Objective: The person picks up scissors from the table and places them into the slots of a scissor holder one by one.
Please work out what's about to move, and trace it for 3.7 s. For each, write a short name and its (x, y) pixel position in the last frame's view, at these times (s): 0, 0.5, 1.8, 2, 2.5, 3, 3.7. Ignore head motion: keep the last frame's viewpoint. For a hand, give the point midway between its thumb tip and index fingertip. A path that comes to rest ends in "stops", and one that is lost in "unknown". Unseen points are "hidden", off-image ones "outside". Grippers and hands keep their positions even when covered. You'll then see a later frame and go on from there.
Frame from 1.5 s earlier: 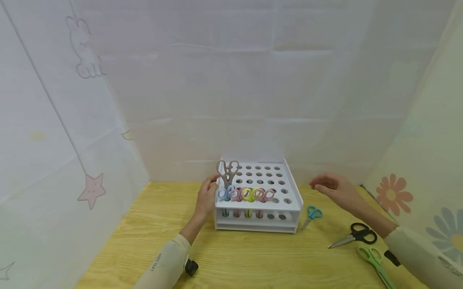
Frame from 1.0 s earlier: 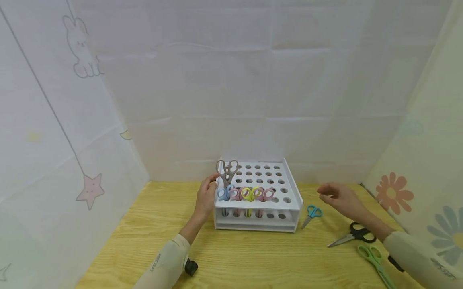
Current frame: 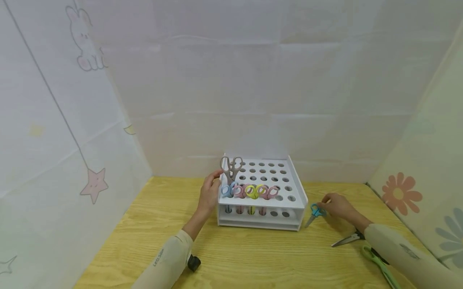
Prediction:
teal-handled scissors: (315, 214) (314, 215) (315, 209) (317, 207) (321, 207) (329, 201) (328, 165)
right hand: (326, 206) (324, 208) (324, 196) (325, 195) (329, 193) (338, 188) (343, 153)

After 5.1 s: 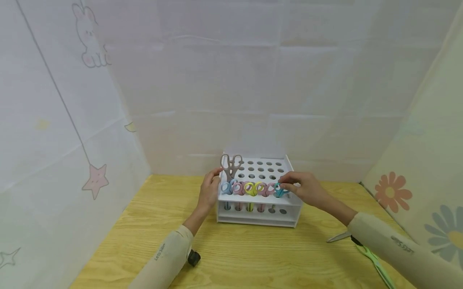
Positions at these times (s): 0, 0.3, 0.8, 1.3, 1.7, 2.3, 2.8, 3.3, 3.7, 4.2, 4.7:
black-handled scissors: (348, 234) (348, 234) (348, 234) (348, 234) (348, 234) (348, 234) (348, 234) (348, 234) (351, 231) (350, 228) (349, 221)
right hand: (286, 186) (284, 188) (283, 190) (282, 190) (291, 187) (317, 193) (350, 213) (374, 226) (374, 225) (373, 223) (371, 212)

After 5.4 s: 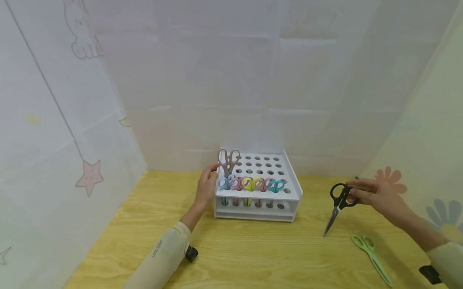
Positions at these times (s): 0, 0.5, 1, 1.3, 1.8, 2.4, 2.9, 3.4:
black-handled scissors: (338, 206) (334, 188) (320, 170) (311, 168) (296, 176) (289, 187) stops
right hand: (356, 188) (355, 169) (346, 157) (335, 153) (311, 160) (301, 174) stops

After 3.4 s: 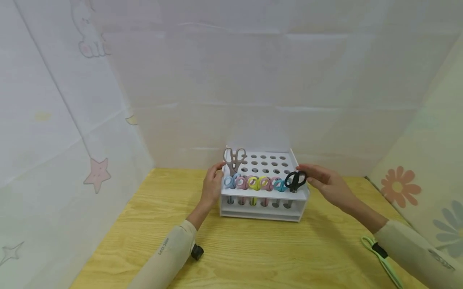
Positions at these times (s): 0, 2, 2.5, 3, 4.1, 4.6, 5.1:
light green scissors: (382, 259) (382, 259) (378, 256) (373, 254) (342, 222) (328, 204) hidden

